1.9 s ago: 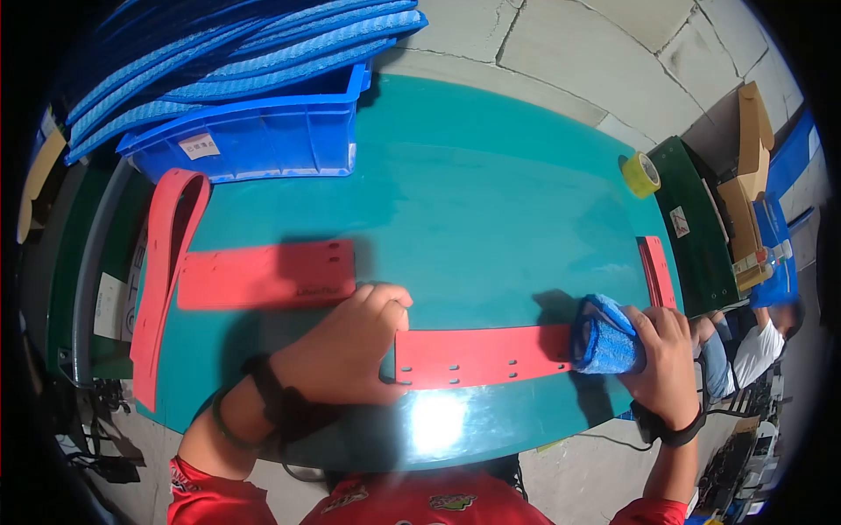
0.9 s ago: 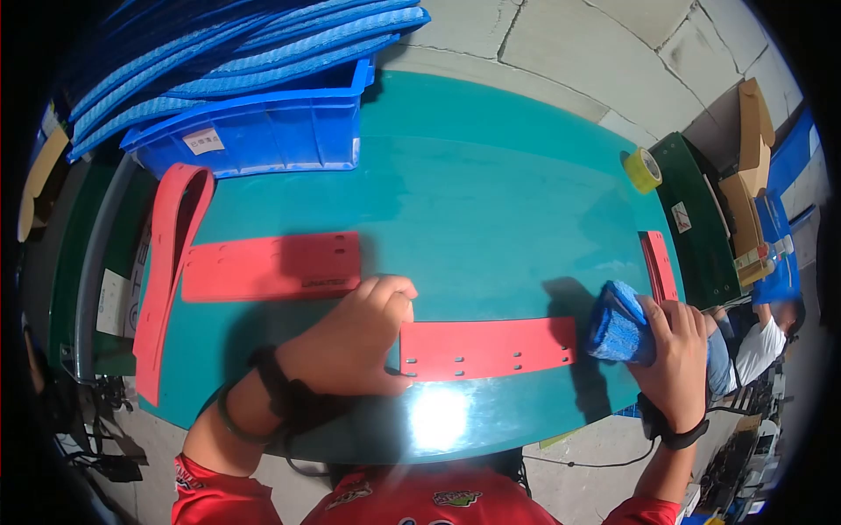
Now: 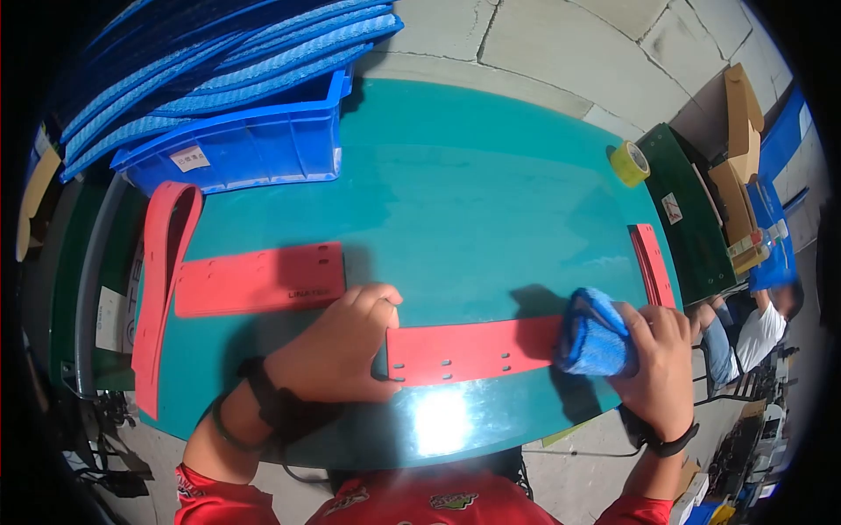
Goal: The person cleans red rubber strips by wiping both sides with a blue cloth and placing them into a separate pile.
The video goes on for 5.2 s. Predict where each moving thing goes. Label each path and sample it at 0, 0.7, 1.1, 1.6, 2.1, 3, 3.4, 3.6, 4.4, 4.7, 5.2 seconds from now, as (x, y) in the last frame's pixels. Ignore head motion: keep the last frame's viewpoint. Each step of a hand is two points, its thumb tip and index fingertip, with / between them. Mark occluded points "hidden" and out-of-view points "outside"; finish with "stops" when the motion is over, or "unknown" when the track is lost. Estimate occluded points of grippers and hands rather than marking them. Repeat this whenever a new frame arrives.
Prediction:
rolled blue cloth: (598, 336) (511, 357) (454, 347) (462, 362) (597, 346) (552, 352) (602, 334) (599, 344) (643, 332) (607, 343) (581, 347)
red rubber strip: (478, 350) (423, 357) (408, 356) (389, 355) (467, 352) (471, 353) (476, 350) (478, 351) (485, 350) (500, 362) (500, 362)
left hand: (392, 386)/(394, 326) (387, 387)/(395, 326) (391, 389)/(401, 318) (386, 384)/(389, 325) (388, 382)/(389, 328) (390, 388)/(391, 326) (389, 388)/(391, 326) (389, 388)/(392, 326) (390, 388)/(396, 324) (411, 394)/(416, 322) (545, 386)/(539, 365)
right hand: (616, 365)/(613, 310) (530, 373)/(494, 329) (486, 367)/(435, 327) (506, 373)/(446, 340) (609, 364)/(594, 317) (587, 371)/(564, 319) (619, 360)/(610, 310) (621, 362)/(609, 316) (648, 347)/(648, 297) (638, 351)/(612, 315) (591, 373)/(578, 316)

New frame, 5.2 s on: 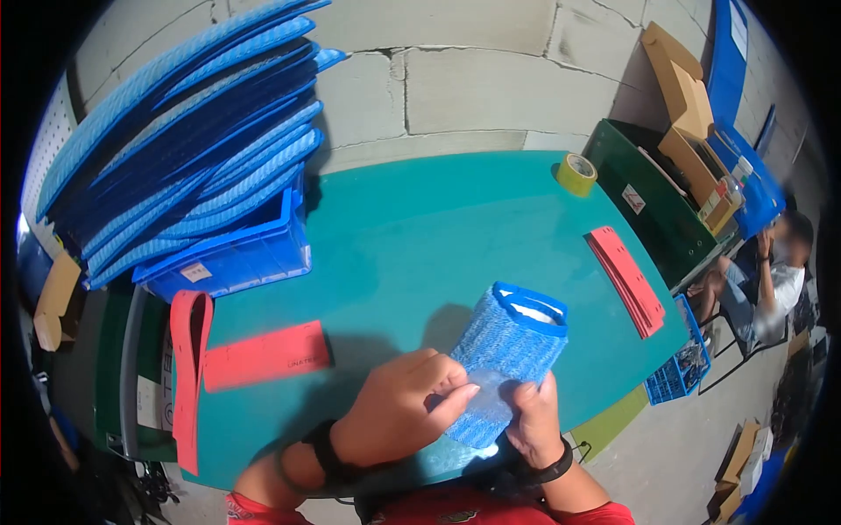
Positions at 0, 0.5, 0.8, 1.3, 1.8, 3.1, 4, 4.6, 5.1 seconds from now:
rolled blue cloth: (503, 364) (510, 373) (505, 387) (500, 379) (593, 364) (687, 289) (666, 320) (668, 336) (630, 352)
red rubber strip: (431, 387) (431, 387) (431, 387) (431, 387) (466, 380) (636, 242) (622, 277) stops
red rubber strip: (265, 356) (265, 356) (265, 356) (265, 356) (265, 356) (265, 356) (265, 356) (265, 357) (385, 375)
left hand: (473, 400)/(459, 384) (466, 404)/(449, 402) (482, 414)/(459, 368) (473, 413)/(461, 363) (444, 412)/(443, 359) (438, 389)/(448, 349) (325, 345)/(315, 304) (293, 382)/(271, 331) (415, 405)/(404, 345)
right hand: (512, 383)/(511, 338) (520, 380)/(527, 334) (537, 384)/(502, 343) (497, 411)/(493, 349) (632, 355)/(591, 340) (723, 297)/(688, 270) (686, 310)/(669, 301) (688, 323)/(671, 315) (665, 357)/(635, 331)

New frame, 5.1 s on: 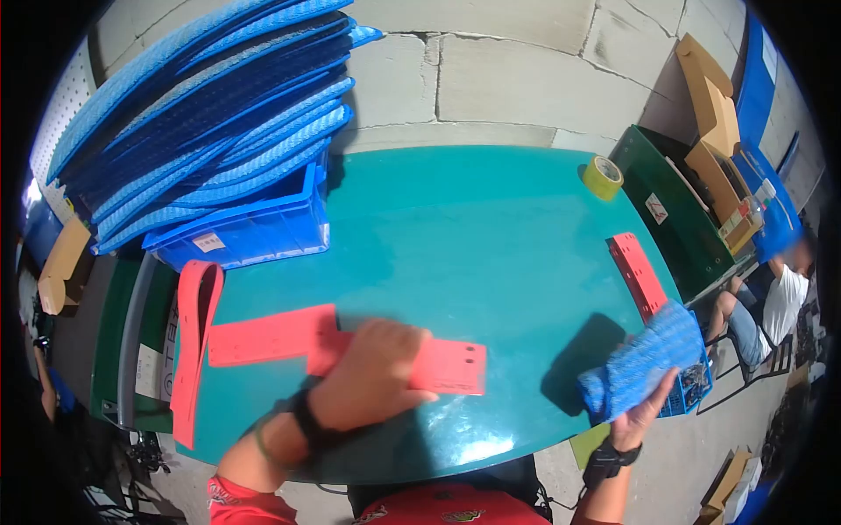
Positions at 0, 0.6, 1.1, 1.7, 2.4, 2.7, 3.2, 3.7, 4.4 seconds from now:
rolled blue cloth: (643, 362) (600, 357) (536, 343) (533, 332) (537, 335) (556, 343) (656, 326) (490, 325) (449, 349)
red rubber strip: (397, 362) (423, 360) (423, 360) (423, 360) (423, 360) (423, 360) (429, 362) (446, 357) (409, 356)
left hand: (425, 396)/(420, 333) (455, 393)/(440, 331) (497, 422)/(486, 340) (499, 419)/(469, 337) (508, 431)/(479, 342) (509, 439)/(486, 354) (361, 387)/(356, 334) (382, 383)/(382, 330) (380, 380)/(379, 332)
right hand: (677, 370)/(649, 341) (647, 366)/(608, 336) (552, 376)/(545, 322) (524, 390)/(548, 315) (561, 395)/(548, 321) (543, 406)/(557, 322) (632, 377)/(659, 314) (496, 398)/(515, 271) (486, 375)/(445, 313)

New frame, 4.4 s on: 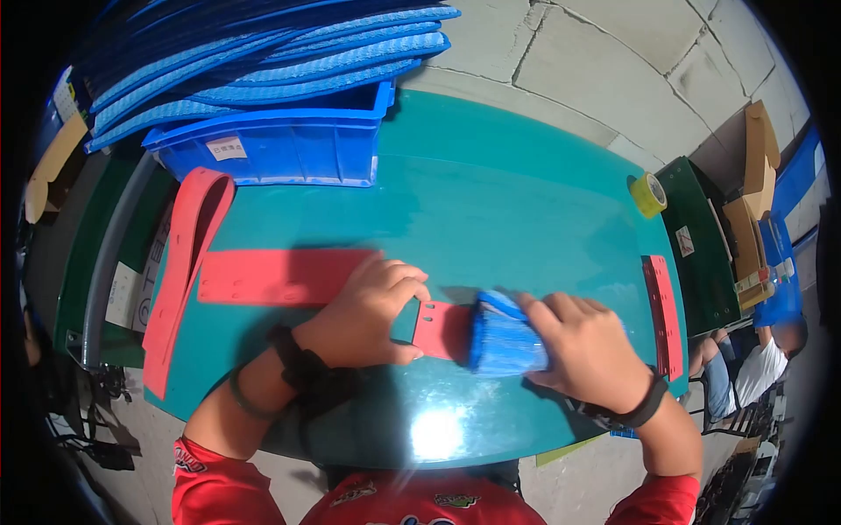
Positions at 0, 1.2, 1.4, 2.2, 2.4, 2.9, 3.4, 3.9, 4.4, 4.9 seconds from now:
rolled blue cloth: (510, 336) (586, 361) (597, 367) (606, 378) (613, 380) (527, 344) (562, 347) (499, 326) (511, 313) (518, 314)
red rubber strip: (449, 331) (515, 341) (515, 341) (515, 341) (515, 341) (450, 332) (491, 339) (427, 337) (443, 336) (456, 336)
left hand: (411, 353)/(424, 298) (550, 405)/(540, 391) (552, 410)/(544, 401) (559, 432)/(560, 369) (552, 424)/(557, 364) (421, 361)/(437, 296) (420, 354)/(433, 300) stops
right hand: (537, 370)/(521, 296) (607, 374)/(590, 334) (595, 382)/(606, 341) (588, 445)/(591, 364) (588, 428)/(612, 356) (545, 381)/(552, 303) (573, 367)/(557, 310) (514, 333)/(486, 299) (547, 313)/(518, 277) (553, 323)/(537, 283)

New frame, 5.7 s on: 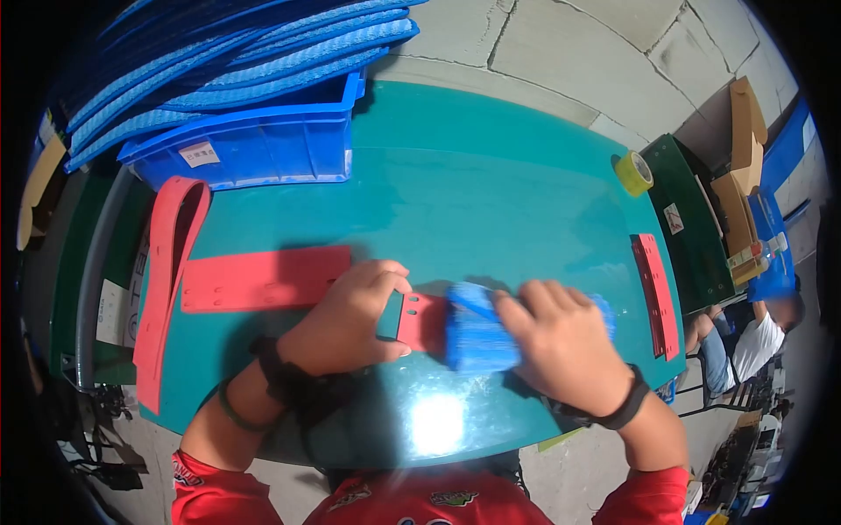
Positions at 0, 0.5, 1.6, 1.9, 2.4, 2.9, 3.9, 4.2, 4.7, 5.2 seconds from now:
rolled blue cloth: (499, 328) (574, 334) (598, 345) (616, 332) (619, 365) (622, 370) (614, 365) (617, 363) (628, 338) (634, 328)
red rubber strip: (428, 325) (485, 331) (487, 332) (489, 332) (489, 332) (489, 332) (502, 349) (498, 355) (489, 357) (486, 356)
left hand: (402, 350)/(409, 293) (404, 350)/(409, 292) (400, 349)/(406, 292) (399, 350)/(408, 292) (400, 352)/(409, 289) (408, 346)/(417, 288) (409, 336)/(420, 336) (404, 382)/(414, 373) (410, 390)/(429, 332) (400, 383)/(412, 322)
right hand: (526, 331)/(509, 300) (595, 353)/(600, 309) (621, 359)/(621, 322) (621, 362)/(640, 316) (670, 360)/(623, 336) (669, 363)/(615, 333) (652, 377)/(607, 328) (648, 376)/(618, 332) (618, 361)/(659, 311) (609, 364)/(662, 296)

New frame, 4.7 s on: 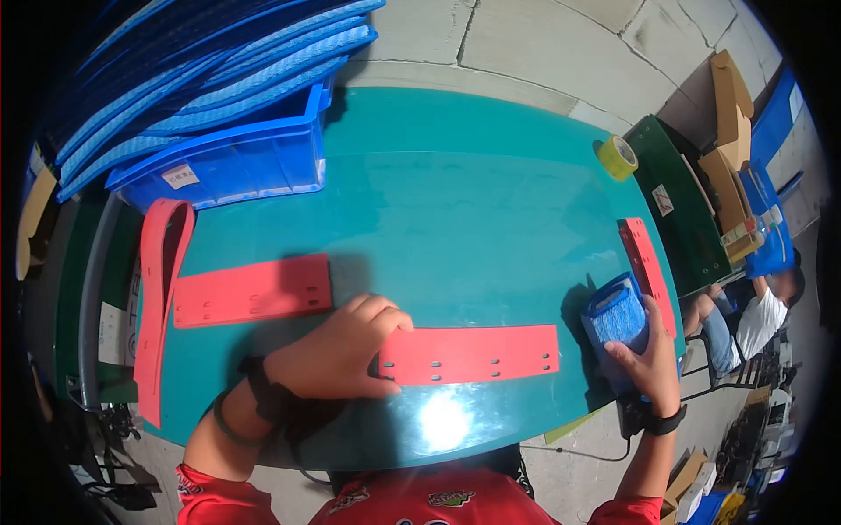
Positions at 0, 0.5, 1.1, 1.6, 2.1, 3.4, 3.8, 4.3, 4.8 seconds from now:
rolled blue cloth: (618, 325) (621, 315) (438, 359) (550, 328) (593, 331) (505, 377) (522, 370) (618, 326) (619, 328)
red rubber strip: (469, 354) (465, 353) (460, 352) (456, 352) (465, 352) (438, 349) (453, 352) (470, 352) (474, 352)
left hand: (392, 390)/(407, 332) (382, 385)/(390, 323) stops
right hand: (609, 349)/(649, 296) (598, 354)/(649, 280) (470, 366)/(418, 320) (562, 375)/(563, 288) (601, 369)/(604, 295) (535, 387)/(510, 344) (550, 376)/(521, 336) (599, 384)/(652, 294) (609, 381)/(647, 302)

